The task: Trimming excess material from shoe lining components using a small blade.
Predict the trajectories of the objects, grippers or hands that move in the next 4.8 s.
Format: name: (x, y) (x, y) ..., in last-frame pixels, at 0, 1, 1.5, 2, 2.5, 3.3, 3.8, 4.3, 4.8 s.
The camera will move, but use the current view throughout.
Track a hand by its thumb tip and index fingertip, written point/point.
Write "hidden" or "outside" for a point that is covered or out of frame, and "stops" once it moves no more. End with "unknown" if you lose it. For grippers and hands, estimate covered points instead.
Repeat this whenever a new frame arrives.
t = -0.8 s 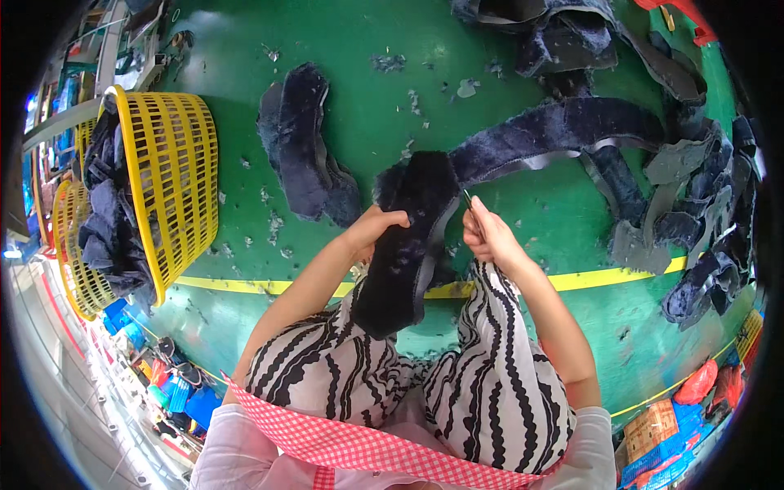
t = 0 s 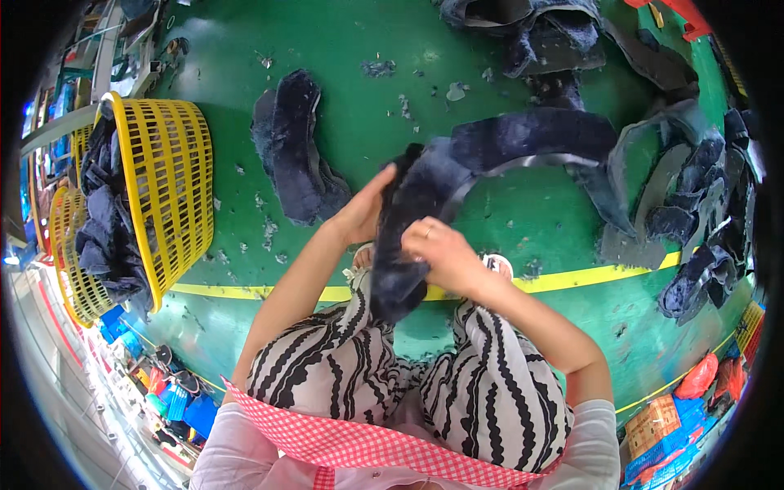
small metal thread snips: hidden (501, 141) (466, 205) (490, 152) (480, 165) (463, 187) (481, 139) (408, 265) (443, 187)
stack of dark fur lining pieces: (394, 220) (395, 230) (389, 225) (383, 226) (394, 214) (395, 225) (307, 157) (303, 147) (303, 147)
second stack of dark fur lining pieces: hidden hidden hidden hidden (556, 90) (511, 108) (511, 108) (408, 224) (391, 232)
chain of linked fur lining pieces: (521, 138) (539, 144) (522, 179) (522, 179) (515, 118) (562, 98) (562, 98) (511, 120) (502, 126)
left hand: (406, 185)/(422, 191) (397, 213)/(400, 210) (392, 217)/(394, 203) (377, 214)/(376, 206) (397, 190)/(412, 209) (390, 216)/(395, 195) (291, 146)/(265, 130) (426, 202)/(428, 194) (391, 221)/(393, 207)
right hand: (419, 261)/(412, 249) (512, 163)/(507, 146) (467, 210)/(464, 238) (489, 165)/(500, 164) (438, 261)/(429, 257) (473, 179)/(475, 214) (493, 161)/(493, 137) (416, 263)/(415, 254) (451, 184)/(456, 215)

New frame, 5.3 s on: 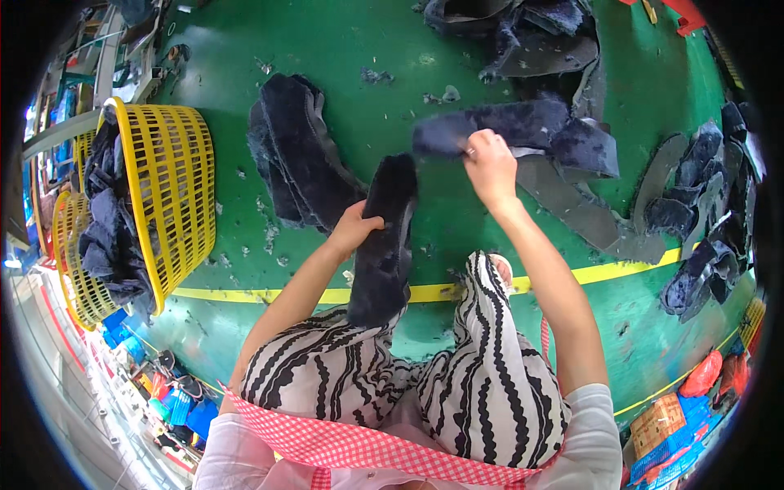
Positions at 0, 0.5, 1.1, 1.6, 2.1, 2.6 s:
small metal thread snips: (467, 149) (505, 146) (549, 143) (503, 159) (443, 182) hidden
second stack of dark fur lining pieces: (383, 239) (382, 235) (368, 224) (405, 189) (393, 206) (395, 216)
left hand: (383, 225)/(388, 210) (395, 219)/(397, 204) (373, 210)/(370, 194) (411, 207)/(406, 183) (395, 211)/(386, 188) (393, 216)/(387, 191)
right hand: (472, 154)/(474, 147) (437, 225)/(441, 244) (522, 146)/(542, 157) (400, 246)/(415, 234) (452, 177)/(461, 210) (465, 170)/(471, 199)

